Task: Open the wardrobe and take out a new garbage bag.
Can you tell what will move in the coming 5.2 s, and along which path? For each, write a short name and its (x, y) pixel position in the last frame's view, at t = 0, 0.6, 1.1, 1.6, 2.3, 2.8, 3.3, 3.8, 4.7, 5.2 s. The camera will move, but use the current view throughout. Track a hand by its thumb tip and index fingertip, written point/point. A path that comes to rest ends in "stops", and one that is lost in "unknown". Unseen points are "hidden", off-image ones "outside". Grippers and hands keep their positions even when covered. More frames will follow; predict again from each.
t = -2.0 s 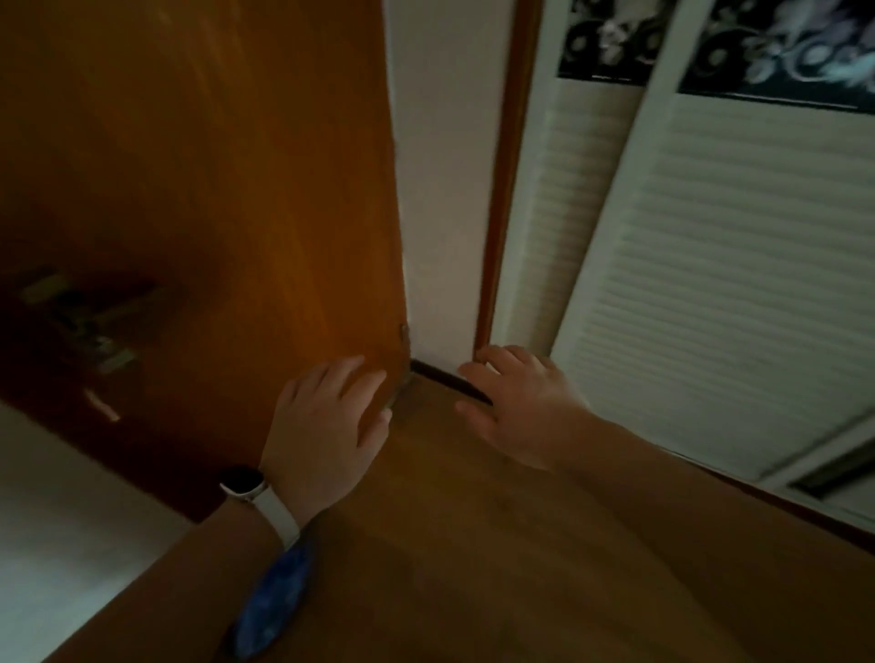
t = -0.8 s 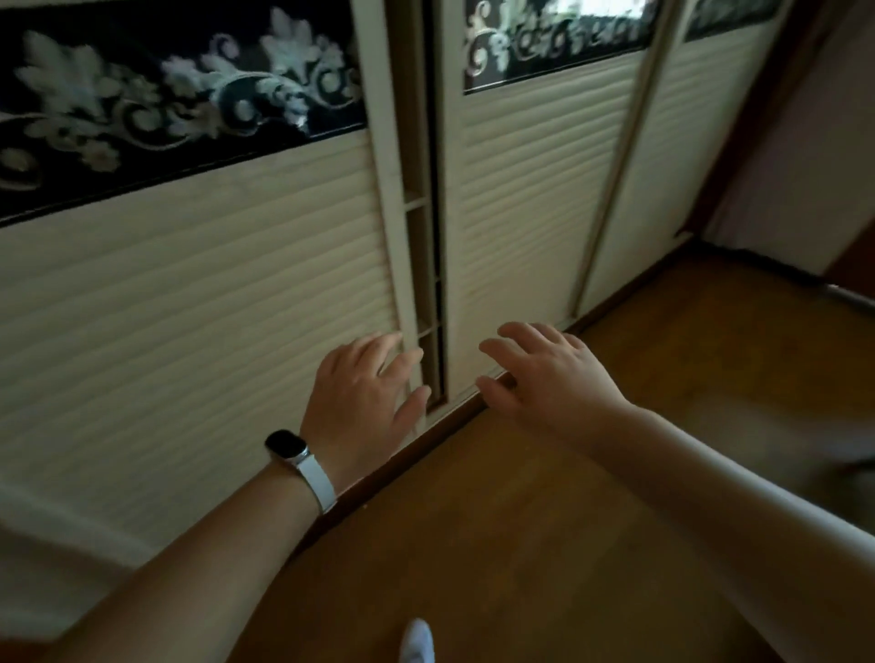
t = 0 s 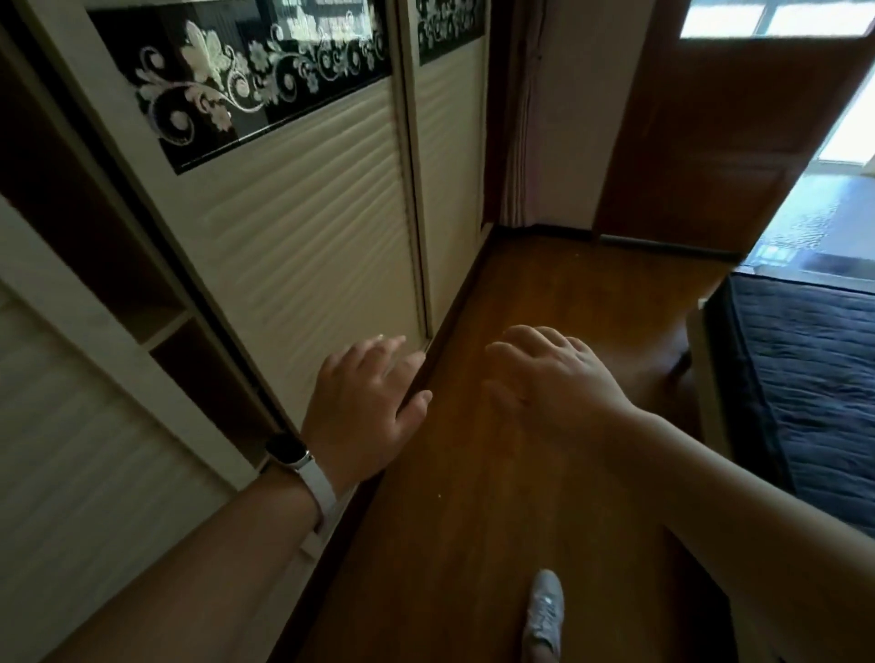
white sliding wardrobe door with black floral band: (451, 89) (451, 89) (451, 89) (451, 89) (451, 89) (451, 89) outside outside outside outside
left hand: (422, 395)/(412, 364) (559, 235)/(545, 222) (560, 179)/(551, 171) (504, 133)/(498, 124) (450, 103)/(438, 98) (438, 25)/(422, 4) outside outside outside outside
right hand: (484, 382)/(483, 348) (620, 220)/(610, 213) (605, 177)/(604, 172) (539, 122)/(537, 116) (481, 89)/(471, 83) (463, 26)/(451, 14) (425, 3)/outside (412, 7)/outside outside outside

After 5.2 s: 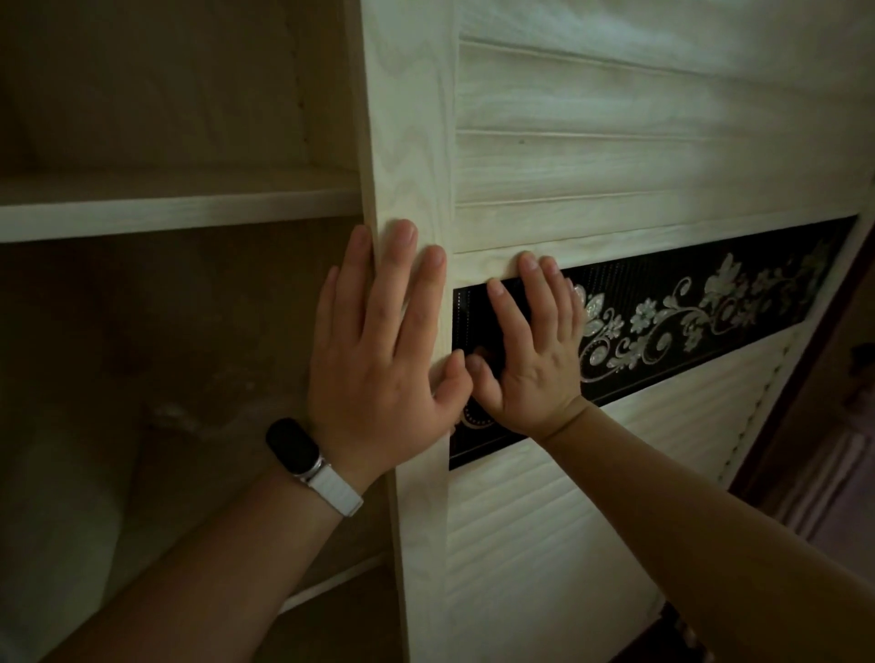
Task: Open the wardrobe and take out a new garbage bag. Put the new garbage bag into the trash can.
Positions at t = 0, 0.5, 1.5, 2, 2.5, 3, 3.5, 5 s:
white sliding wardrobe door with black floral band: (643, 314) (669, 313) (511, 463) stops
translucent plastic garbage bag: (212, 410) (212, 410) (212, 410) (212, 410) (236, 403) (171, 470) (193, 568) hidden
left hand: (457, 339)/(430, 245) (492, 331)/(464, 246) (255, 481)/(248, 448) (259, 458)/(245, 398) (262, 428)/(259, 428) (234, 504)/(251, 465) (322, 578)/(289, 601) outside
right hand: (471, 340)/(497, 267) (506, 341)/(524, 277) (288, 498)/(298, 464) (287, 474)/(306, 431) (290, 469)/(296, 454) (282, 548)/(299, 559) (343, 649)/(350, 645) unknown

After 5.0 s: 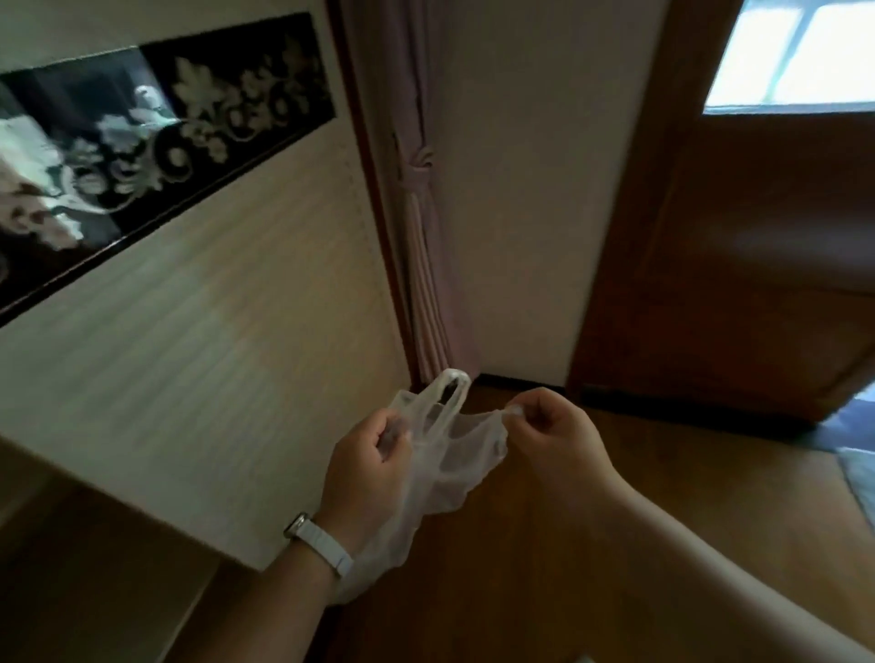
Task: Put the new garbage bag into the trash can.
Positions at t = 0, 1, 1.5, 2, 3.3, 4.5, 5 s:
translucent plastic garbage bag: (427, 472) outside outside outside outside hidden outside
left hand: (408, 430)/(413, 442) outside outside outside outside outside outside
right hand: (506, 412)/(501, 414) outside outside outside outside unknown

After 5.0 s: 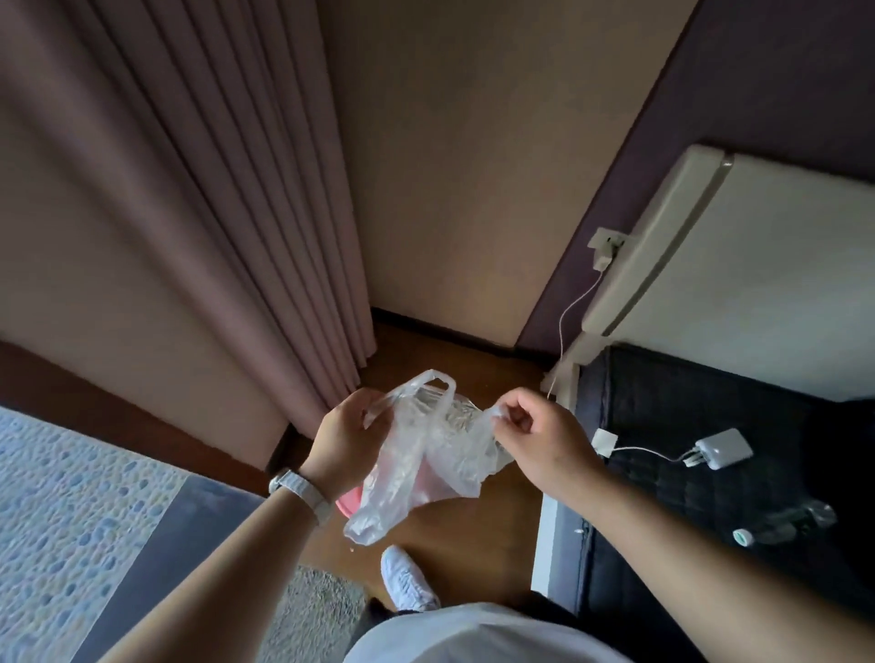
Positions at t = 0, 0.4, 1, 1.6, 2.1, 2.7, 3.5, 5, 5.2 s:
translucent plastic garbage bag: (424, 451) (378, 422) (366, 443) (392, 466) (385, 473) (390, 470) (403, 470) (404, 474) (401, 478)
left hand: (389, 405)/(390, 407) (333, 413)/(332, 415) (333, 448)/(336, 458) (369, 474)/(367, 477) (360, 500)/(366, 496) (389, 505)/(373, 492) (385, 445)/(381, 441) (395, 488)/(395, 491) (393, 493)/(397, 487)
right hand: (496, 419)/(499, 424) (430, 376)/(432, 379) (392, 402)/(393, 404) (416, 441)/(416, 442) (403, 440)/(401, 444) (417, 437)/(413, 445) (412, 454)/(420, 451) (420, 464)/(417, 458) (412, 468)/(410, 462)

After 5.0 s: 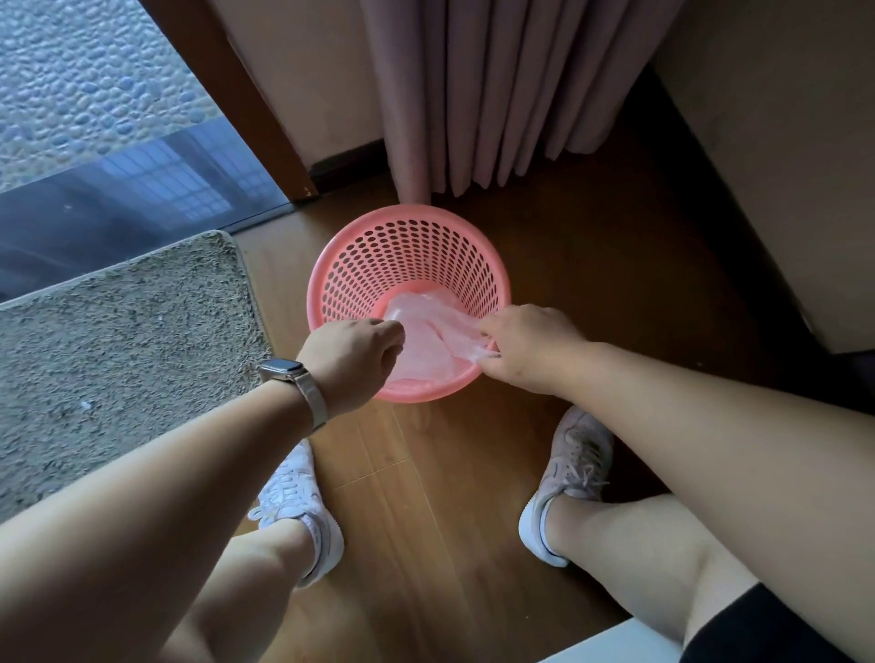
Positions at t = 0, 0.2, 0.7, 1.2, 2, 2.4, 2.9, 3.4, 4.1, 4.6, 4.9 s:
translucent plastic garbage bag: (432, 339) (421, 338) (410, 340) (433, 338) (423, 353) (419, 344) (407, 342) (393, 338) (397, 371) (420, 389) (421, 390)
pink perforated trash can: (409, 301) (409, 301) (409, 301) (409, 301) (409, 301) (391, 308) (387, 307) (375, 304) (393, 345) (413, 386) (415, 385)
left hand: (392, 343)/(391, 347) (379, 346)/(398, 344) (312, 361)/(304, 358) (406, 386)/(403, 337) (374, 411)/(389, 417) (374, 420)/(369, 415) (343, 410)/(357, 412) (325, 416)/(335, 419) (314, 363)/(298, 379) (331, 354)/(314, 337) (332, 367)/(320, 362)
right hand: (474, 352)/(481, 339) (456, 343)/(466, 334) (509, 351)/(512, 350) (511, 354)/(514, 357) (507, 356)/(509, 367) (514, 342)/(522, 352) (491, 343)/(488, 349) (452, 319)/(449, 292) (469, 333)/(457, 308) (478, 351)/(463, 324) (477, 339)/(474, 304)

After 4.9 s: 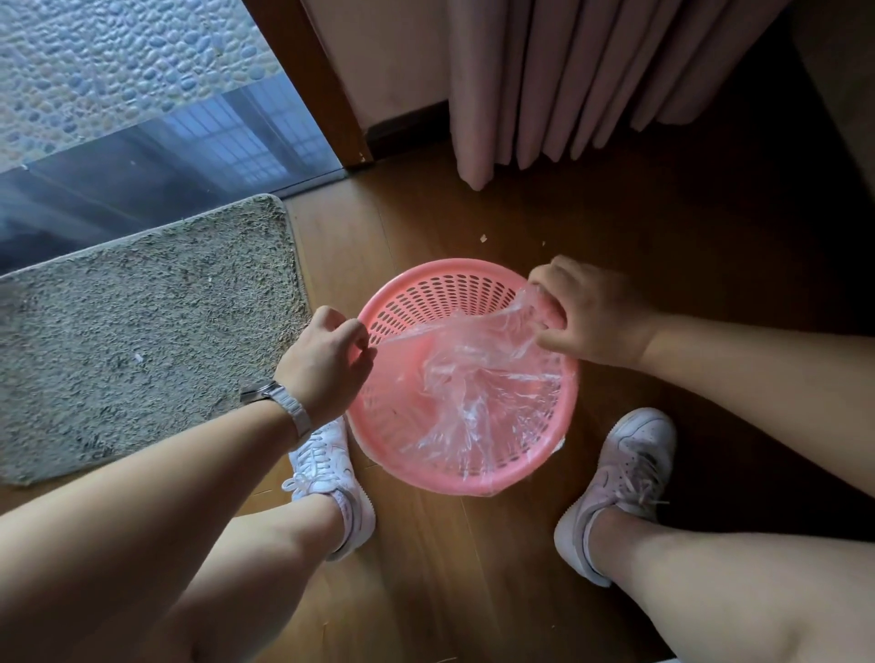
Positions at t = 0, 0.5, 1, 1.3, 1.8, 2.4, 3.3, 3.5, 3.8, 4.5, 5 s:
translucent plastic garbage bag: (468, 383) (465, 375) (459, 365) (462, 374) (463, 384) (465, 364) (502, 318) (521, 263) (522, 235) (516, 225) (520, 222)
pink perforated trash can: (461, 376) (466, 373) (459, 367) (462, 374) (467, 390) (467, 368) (505, 312) (524, 259) (523, 230) (520, 220) (524, 215)
left hand: (372, 348)/(360, 341) (351, 321)/(353, 328) (347, 306)/(355, 313) (352, 316)/(358, 322) (357, 317)/(362, 321) (418, 281)/(389, 294) (407, 321)/(391, 304) (431, 265)/(419, 250) (449, 249)/(428, 246) (438, 298)/(451, 312) (446, 256)/(446, 276)
right hand: (536, 331)/(537, 290) (493, 263)/(506, 271) (480, 241)/(498, 258) (482, 249)/(505, 266) (497, 256)/(509, 261) (520, 285)/(543, 286) (602, 305)/(599, 294) (617, 266)/(613, 260) (599, 270)/(596, 275) (599, 249)/(617, 230) (599, 252)/(615, 235)

